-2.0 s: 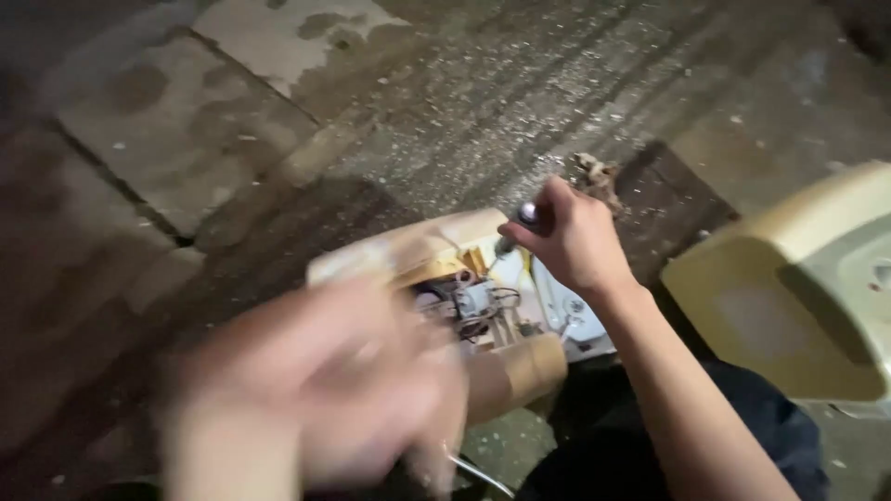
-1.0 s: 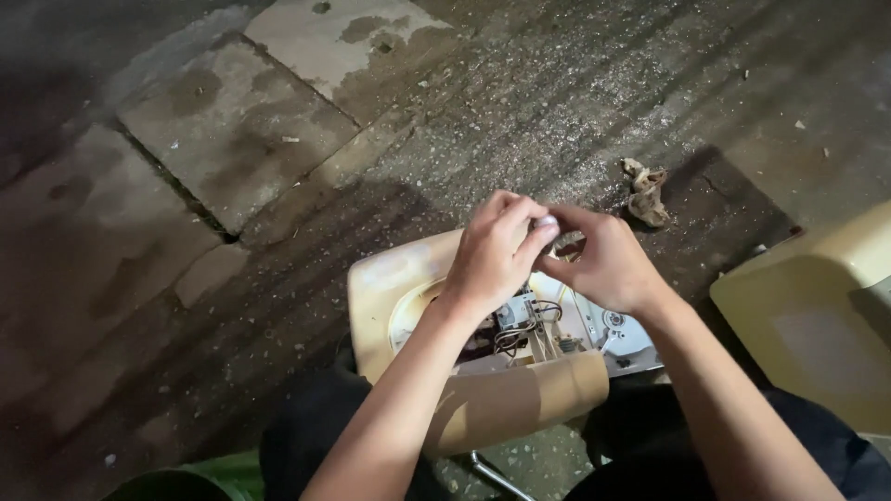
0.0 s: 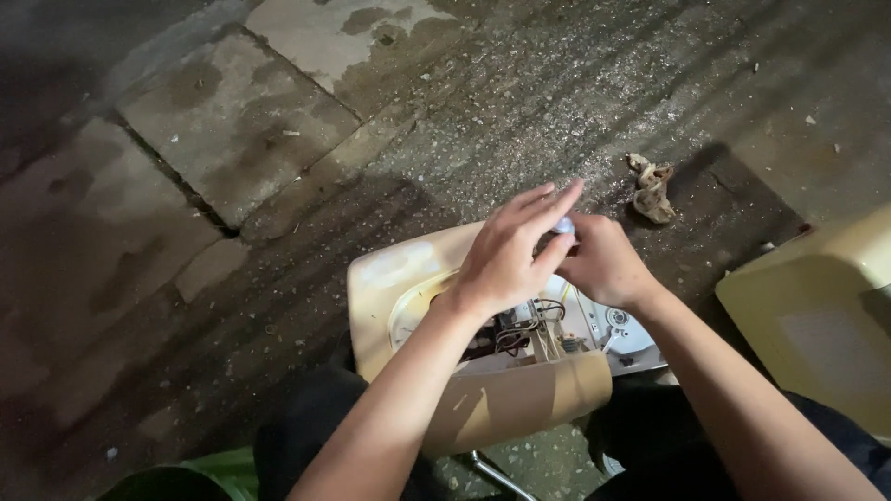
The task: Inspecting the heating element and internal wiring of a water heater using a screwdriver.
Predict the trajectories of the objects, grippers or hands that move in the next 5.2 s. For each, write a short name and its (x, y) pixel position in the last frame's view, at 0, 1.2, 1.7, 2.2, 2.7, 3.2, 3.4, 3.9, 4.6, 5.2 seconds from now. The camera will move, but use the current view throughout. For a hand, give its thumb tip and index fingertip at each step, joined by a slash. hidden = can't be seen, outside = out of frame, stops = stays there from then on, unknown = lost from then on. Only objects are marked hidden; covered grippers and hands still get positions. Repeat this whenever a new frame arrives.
grey and blue screwdriver: (558, 232) (555, 239) (555, 237) (551, 235) (538, 237) (557, 240) (552, 242) (550, 254) (533, 251) (525, 239)
left hand: (574, 234)/(589, 185) (563, 242)/(566, 211) (563, 243)/(581, 215) (555, 236)/(571, 212) (558, 241)/(562, 189) (562, 244)/(571, 205) (544, 242)/(572, 203) (546, 254)/(580, 196) (553, 245)/(544, 221) (539, 249)/(538, 227)
right hand: (541, 264)/(546, 247) (540, 259)/(548, 233) (539, 265)/(551, 249) (535, 262)/(549, 247) (531, 261)/(536, 239) (541, 267)/(547, 239) (553, 270)/(548, 239) (542, 271)/(531, 235) (534, 282)/(526, 263) (519, 266)/(536, 248)

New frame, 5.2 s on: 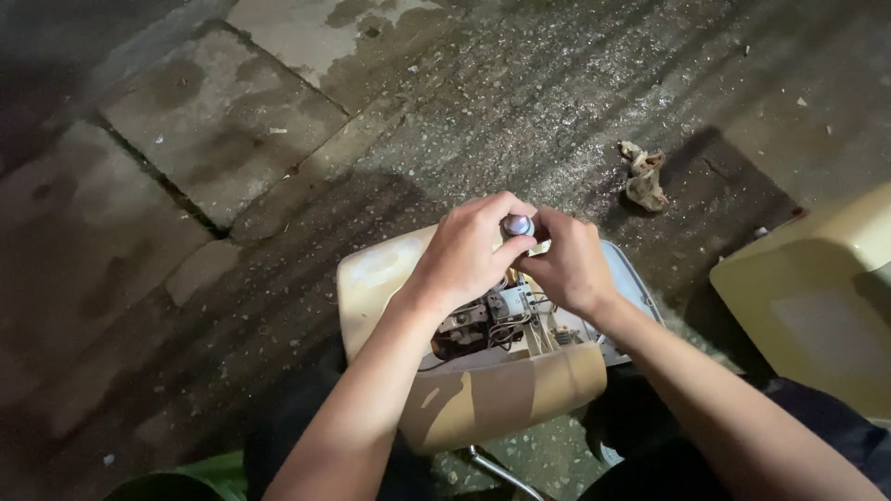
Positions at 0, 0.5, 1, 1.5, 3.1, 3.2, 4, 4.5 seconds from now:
grey and blue screwdriver: (518, 232) (526, 237) (522, 236) (544, 257) (391, 283) (416, 261) (440, 235) (456, 236)
left hand: (531, 243)/(529, 220) (543, 244)/(517, 227) (554, 244)/(521, 229) (573, 273)/(538, 254) (378, 264)/(419, 270) (385, 255)/(406, 236) (408, 238)/(435, 213) (459, 243)/(474, 223)
right hand: (512, 260)/(530, 241) (522, 269)/(529, 268) (526, 279)/(543, 288) (539, 295)/(569, 298) (619, 366)/(619, 361) (622, 362)/(620, 362) (614, 379)/(613, 379) (596, 318)/(595, 311)

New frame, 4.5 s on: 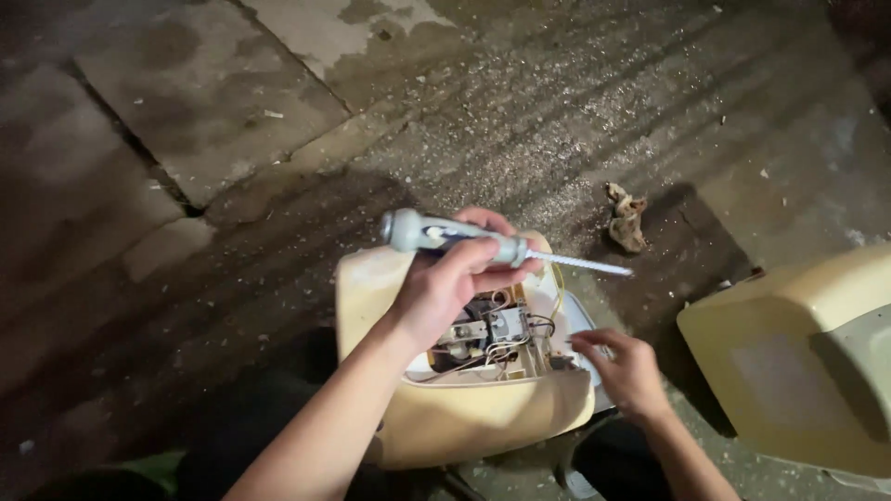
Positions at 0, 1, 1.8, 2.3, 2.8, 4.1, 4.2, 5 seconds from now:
grey and blue screwdriver: (487, 245) (533, 277) (555, 293) (559, 298) (541, 316) (577, 333) stops
left hand: (491, 252)/(507, 235) (560, 299)/(540, 302) (563, 323)/(549, 309) (564, 325)/(548, 315) (553, 345)/(538, 329) (574, 357)/(584, 310) (570, 357)/(580, 313) (564, 369)/(581, 323)
right hand: (579, 346)/(577, 341) (530, 351)/(535, 341) (532, 347)/(536, 337) (556, 363)/(556, 340) (557, 339)/(541, 301) (573, 345)/(588, 314) (566, 341)/(598, 317) (573, 348)/(575, 319)

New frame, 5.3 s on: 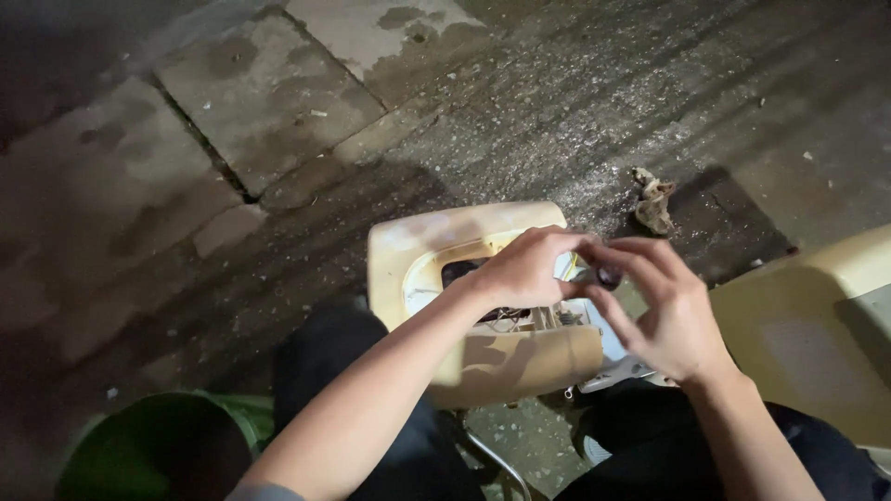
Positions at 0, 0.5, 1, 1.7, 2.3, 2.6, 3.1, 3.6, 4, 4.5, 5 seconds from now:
grey and blue screwdriver: (599, 278) (602, 289) (600, 293) (595, 292) (594, 293) (593, 295) (584, 294) (589, 294) (588, 293) (592, 288) (593, 287)
left hand: (591, 292)/(600, 262) (604, 306)/(619, 251) (600, 313)/(620, 252) (595, 309)/(609, 276) (585, 310)/(582, 281) (595, 312)/(595, 283) (591, 309)/(598, 278) (571, 307)/(592, 285) (566, 304)/(590, 284) (592, 307)/(594, 286) (588, 298)/(596, 270)
right hand: (590, 292)/(594, 259) (584, 301)/(604, 267) (586, 313)/(597, 273) (591, 293)/(608, 279) (575, 303)/(586, 281) (574, 297)/(605, 284) (570, 305)/(589, 278) (581, 314)/(580, 267) (586, 316)/(581, 272) (581, 298)/(597, 276) (576, 288)/(615, 287)

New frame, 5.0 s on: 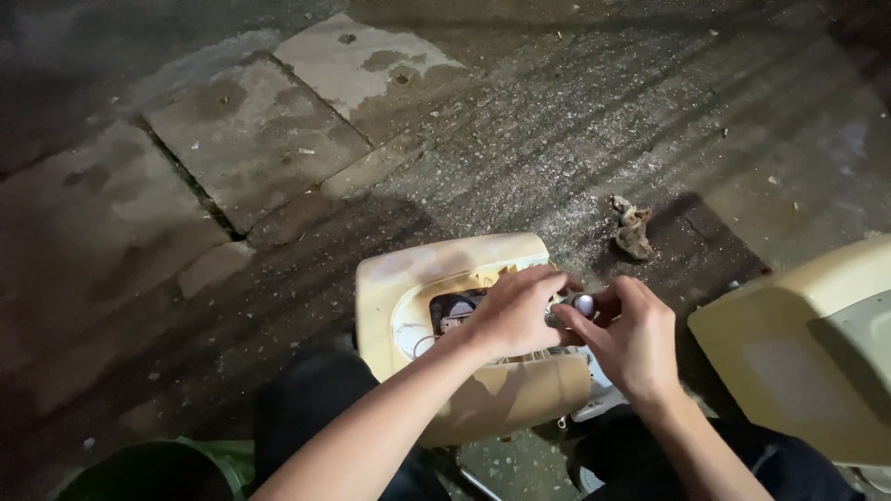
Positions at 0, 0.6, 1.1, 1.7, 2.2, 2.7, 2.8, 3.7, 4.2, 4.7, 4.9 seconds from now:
grey and blue screwdriver: (575, 308) (573, 302) (566, 305) (562, 302) (530, 303) (509, 296) (507, 296) (465, 234) (416, 240) (371, 255) (405, 249)
left hand: (571, 319)/(577, 291) (559, 320)/(589, 263) (562, 326)/(591, 261) (565, 319)/(569, 308) (547, 325)/(539, 306) (537, 313)/(534, 308) (530, 313)/(533, 305) (462, 229)/(485, 230) (415, 236)/(438, 234) (364, 254)/(384, 248) (386, 248)/(415, 239)
right hand: (559, 310)/(596, 307) (557, 312)/(576, 287) (562, 318)/(569, 291) (548, 307)/(579, 294) (642, 282)/(631, 293) (604, 419)/(605, 417) (602, 420)/(601, 418) (606, 392)/(619, 391) (639, 371)/(642, 366) (587, 412)/(588, 412) (579, 399)/(580, 392)

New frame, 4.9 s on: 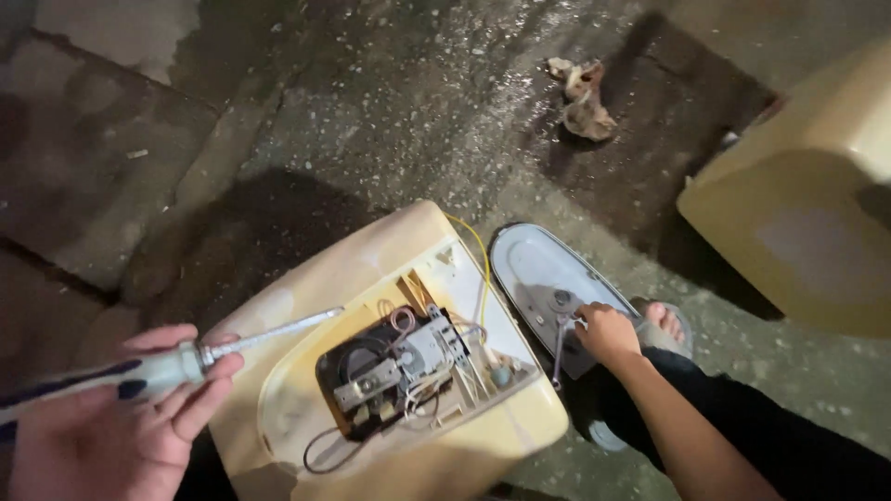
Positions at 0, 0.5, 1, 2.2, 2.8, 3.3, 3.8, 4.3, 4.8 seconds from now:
grey and blue screwdriver: (160, 369) (203, 350) (333, 411) (361, 475) (260, 414) (211, 426) (257, 475) outside outside
small metal nut: hidden hidden hidden hidden (350, 442) (277, 392) (302, 472) outside hidden
small metal screw: hidden hidden hidden hidden hidden hidden (435, 386) outside hidden
left hand: (112, 393)/(175, 338) (159, 372)/(221, 320) (354, 382)/(365, 386) (414, 491)/(424, 465) (330, 447)/(321, 421) (260, 420)/(269, 367) outside/(319, 450) outside outside
right hand: (579, 330)/(579, 319) (547, 319)/(543, 313) (556, 304)/(562, 296) (645, 300)/(623, 296) (564, 333)/(568, 331) (600, 301)/(605, 289) (445, 415)/(447, 384) outside outside

